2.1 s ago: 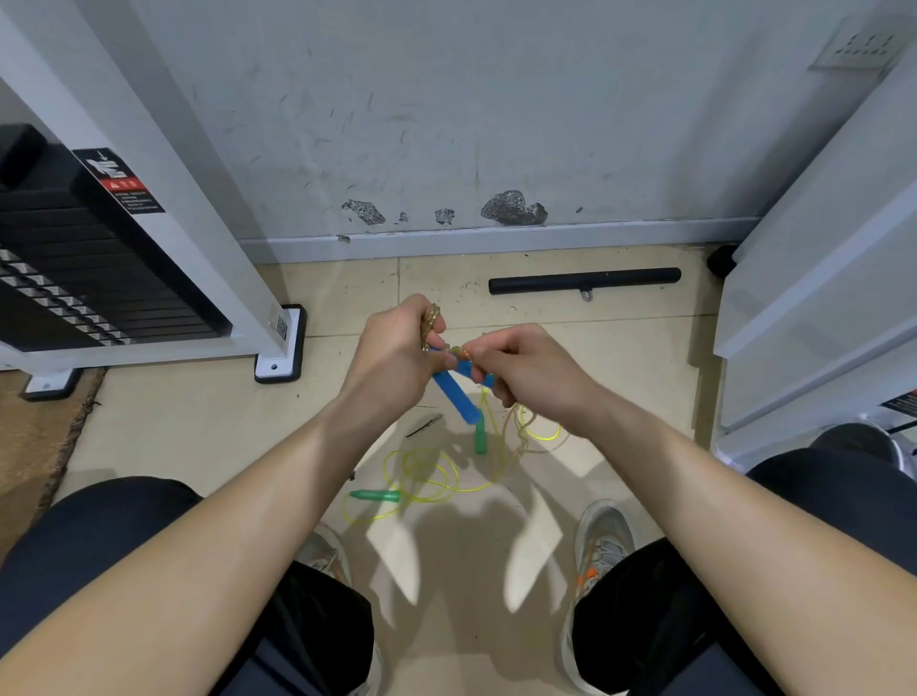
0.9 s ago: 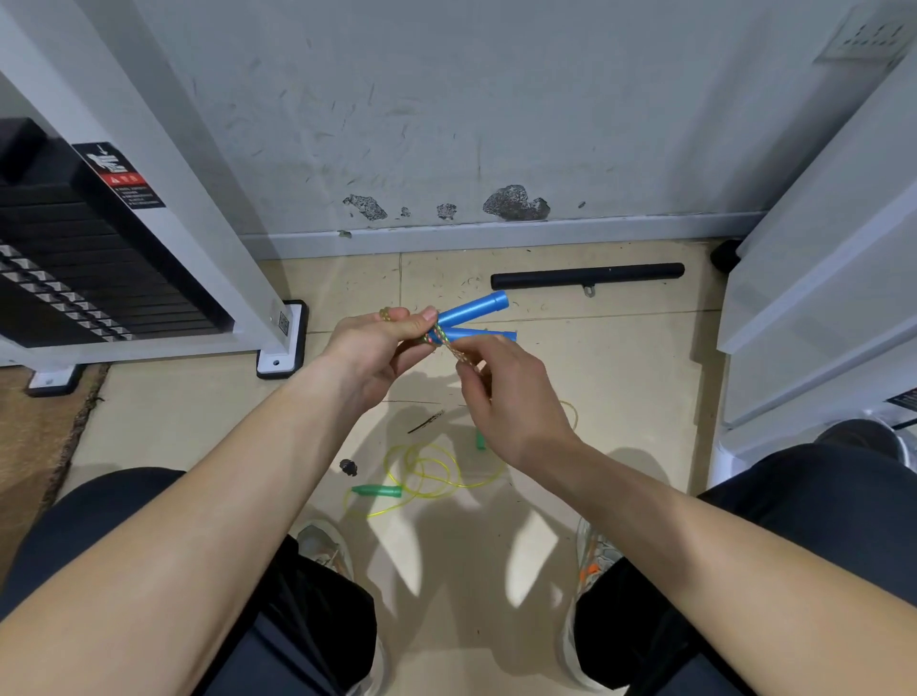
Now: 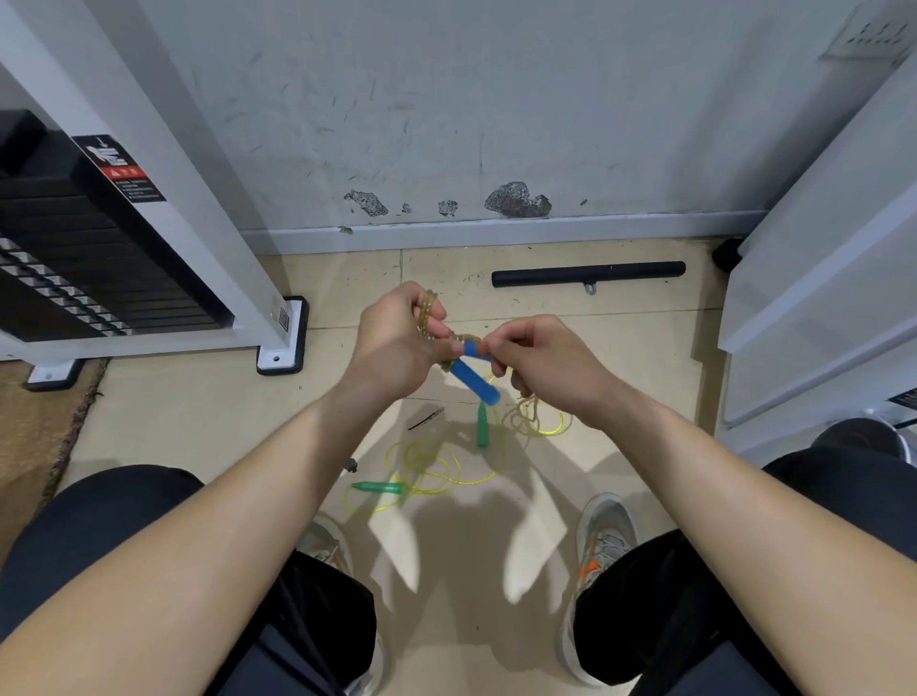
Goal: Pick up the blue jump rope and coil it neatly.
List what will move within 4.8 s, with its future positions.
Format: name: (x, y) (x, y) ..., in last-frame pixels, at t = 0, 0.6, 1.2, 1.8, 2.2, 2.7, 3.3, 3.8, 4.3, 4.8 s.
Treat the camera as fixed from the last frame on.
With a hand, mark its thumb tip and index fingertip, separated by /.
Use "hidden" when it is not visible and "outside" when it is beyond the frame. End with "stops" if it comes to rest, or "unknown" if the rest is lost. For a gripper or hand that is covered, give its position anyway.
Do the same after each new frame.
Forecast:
blue-handled jump rope: (461, 359) (464, 326) (465, 330) (482, 401) (466, 351) (458, 346) (459, 326) (470, 385) (466, 331) (457, 328)
left hand: (457, 352)/(440, 321) (449, 310)/(430, 310) (456, 321)/(435, 313) (475, 404)/(473, 357) (466, 341)/(435, 318) (458, 339)/(436, 342) (451, 312)/(442, 313) (472, 372)/(453, 331) (460, 316)/(423, 321) (450, 311)/(411, 316)
right hand: (491, 341)/(480, 361) (471, 348)/(455, 364) (480, 359)/(483, 377) (503, 370)/(499, 388) (481, 346)/(467, 363) (467, 362)/(443, 348) (476, 363)/(489, 393) (499, 363)/(483, 373) (474, 342)/(479, 354) (467, 358)/(485, 367)

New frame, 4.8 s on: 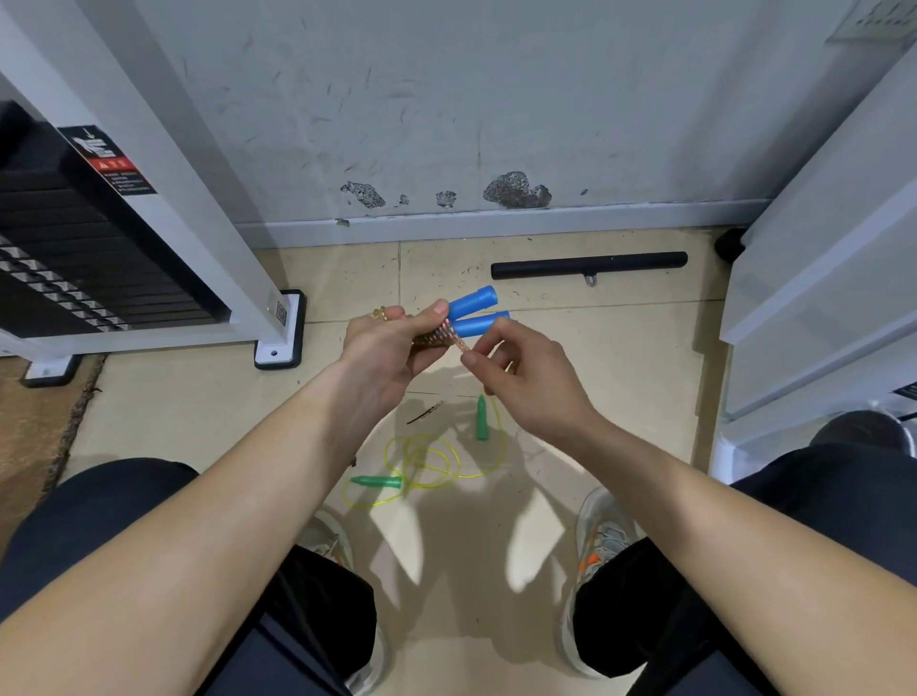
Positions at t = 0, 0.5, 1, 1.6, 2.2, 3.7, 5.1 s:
blue-handled jump rope: (453, 321) (480, 359) (466, 340) (454, 322) (471, 357) (445, 322) (468, 343)
left hand: (446, 305)/(407, 309) (478, 342)/(456, 312) (464, 321)/(422, 293) (450, 302)/(408, 308) (478, 360)/(450, 301) (446, 290)/(442, 309) (478, 347)/(433, 295)
right hand: (464, 352)/(481, 361) (516, 360)/(529, 366) (488, 342)/(487, 352) (457, 352)/(460, 360) (502, 367)/(490, 375) (460, 343)/(461, 346) (513, 363)/(497, 361)

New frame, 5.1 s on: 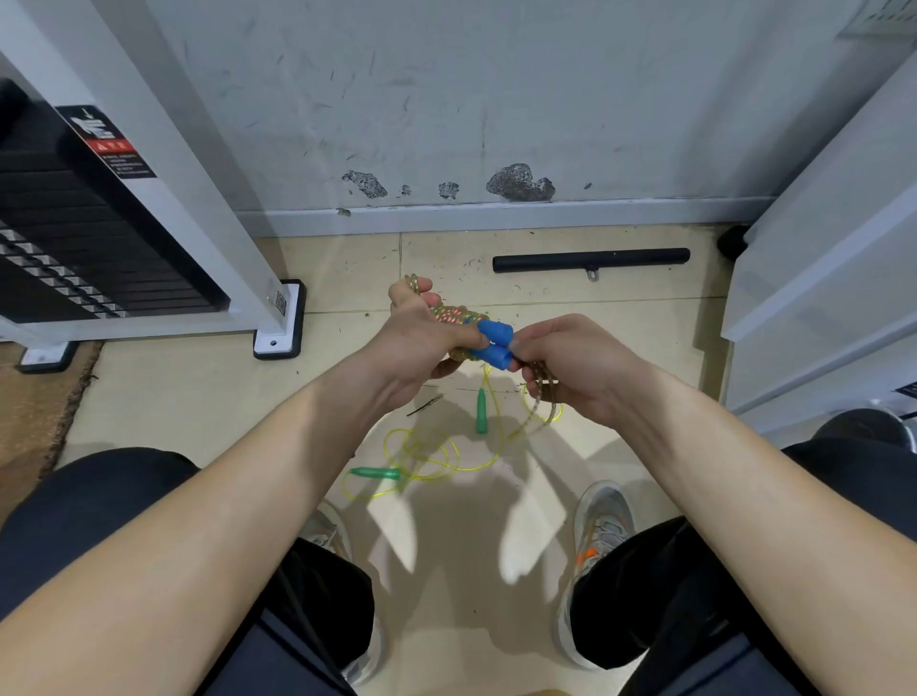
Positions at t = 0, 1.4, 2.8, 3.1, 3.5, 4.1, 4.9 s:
blue-handled jump rope: (473, 334) (470, 360) (474, 356) (475, 357) (496, 343) (496, 341) (486, 343)
left hand: (483, 338)/(437, 286) (485, 393)/(491, 314) (500, 380)/(484, 313) (508, 384)/(487, 311) (474, 324)/(478, 296) (445, 296)/(466, 301) (445, 292)/(488, 297)
right hand: (518, 355)/(502, 352) (486, 366)/(493, 358) (471, 329)/(528, 308) (489, 330)/(487, 342) (530, 312)/(506, 294) (528, 315)/(505, 315) (484, 317)/(490, 293)

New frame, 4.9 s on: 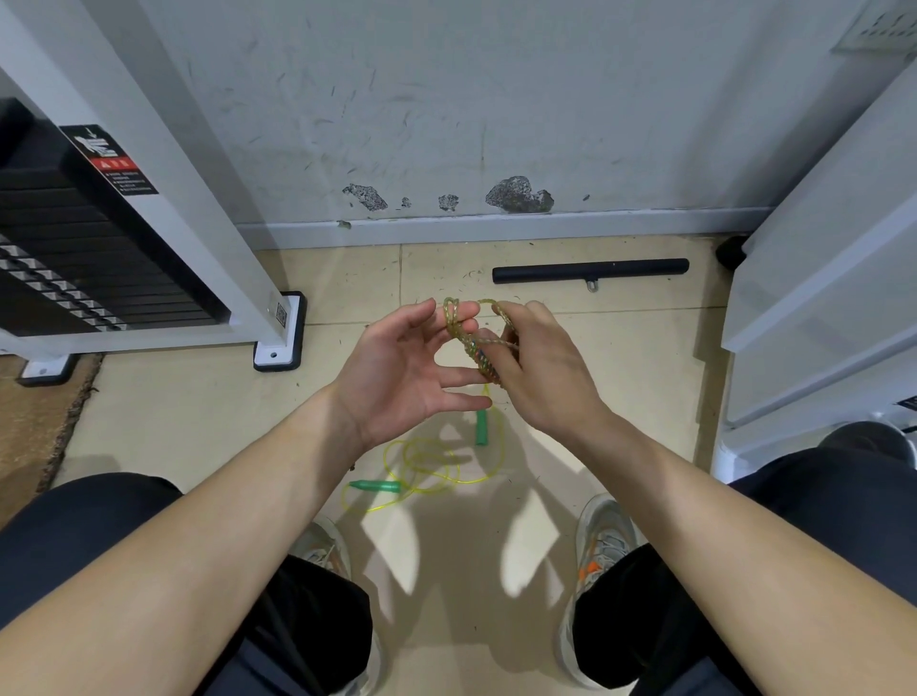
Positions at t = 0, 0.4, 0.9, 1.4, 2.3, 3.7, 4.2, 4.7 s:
blue-handled jump rope: (484, 359) (485, 359) (496, 363) (491, 376) (486, 389) (495, 410) (495, 382) (493, 280)
left hand: (444, 309)/(486, 313) (448, 312)/(491, 320) (438, 309)/(484, 321) (456, 329)/(480, 338) (462, 327)/(464, 298) (503, 377)/(492, 394) (486, 353)/(484, 347) (463, 213)/(452, 204)
right hand: (482, 333)/(489, 308) (474, 329)/(490, 313) (499, 325)/(489, 342) (490, 332)/(484, 344) (466, 331)/(470, 340) (479, 309)/(476, 320) (486, 285)/(483, 295) (480, 184)/(481, 190)

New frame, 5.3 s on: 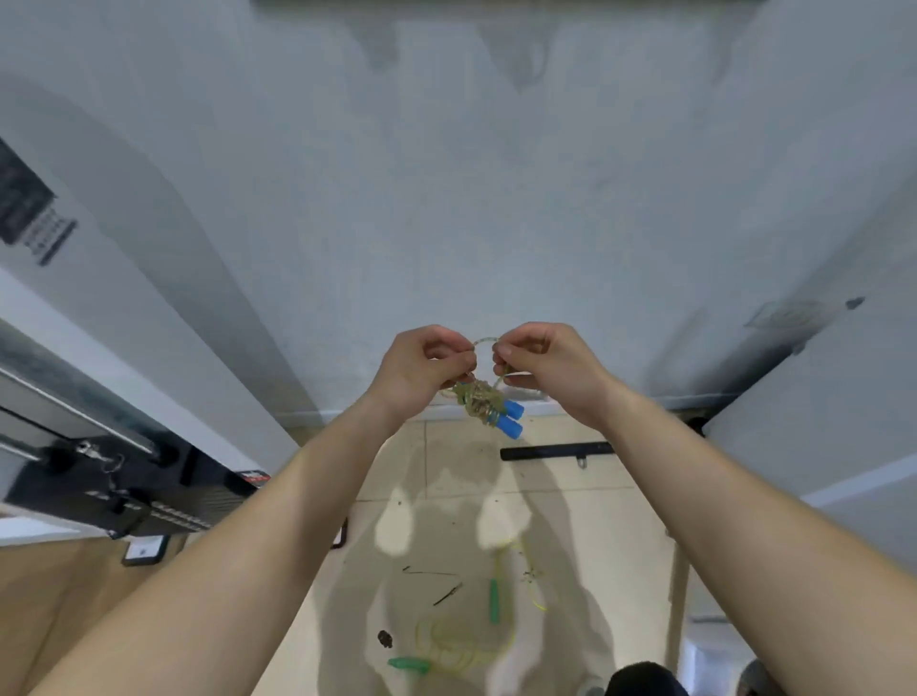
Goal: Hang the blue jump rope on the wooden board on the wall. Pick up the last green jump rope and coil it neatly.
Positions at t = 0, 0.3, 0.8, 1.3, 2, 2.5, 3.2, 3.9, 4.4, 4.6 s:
blue-handled jump rope: (484, 405) (494, 244) outside hidden hidden outside outside hidden hidden hidden
left hand: (471, 361)/(467, 355) (476, 147)/(468, 143) outside unknown
right hand: (501, 350)/(497, 357) (531, 131)/(520, 142) outside unknown

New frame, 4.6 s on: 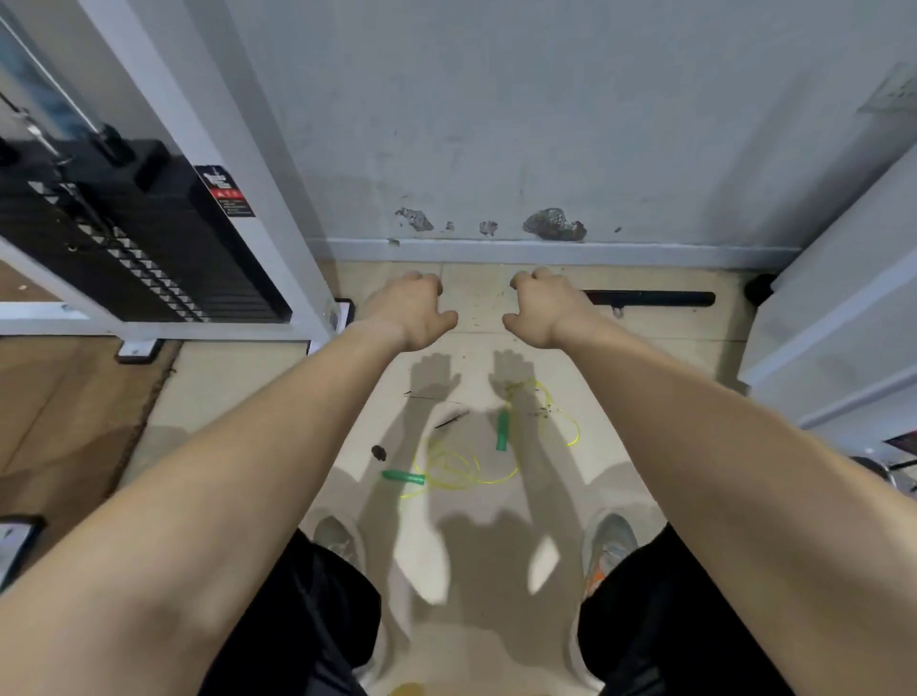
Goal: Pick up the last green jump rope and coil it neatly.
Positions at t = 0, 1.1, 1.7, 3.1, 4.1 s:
green-handled jump rope with yellow cord: (456, 461) (455, 456) (493, 381) (456, 326) (489, 362)
left hand: (451, 310)/(435, 289) (421, 472)/(418, 462) (478, 357)/(473, 341) (420, 318)/(426, 317) (503, 338)/(526, 335)
right hand: (509, 312)/(519, 281) (492, 434)/(492, 426) (514, 360)/(506, 360) (523, 289)/(514, 310) (522, 288)/(526, 303)

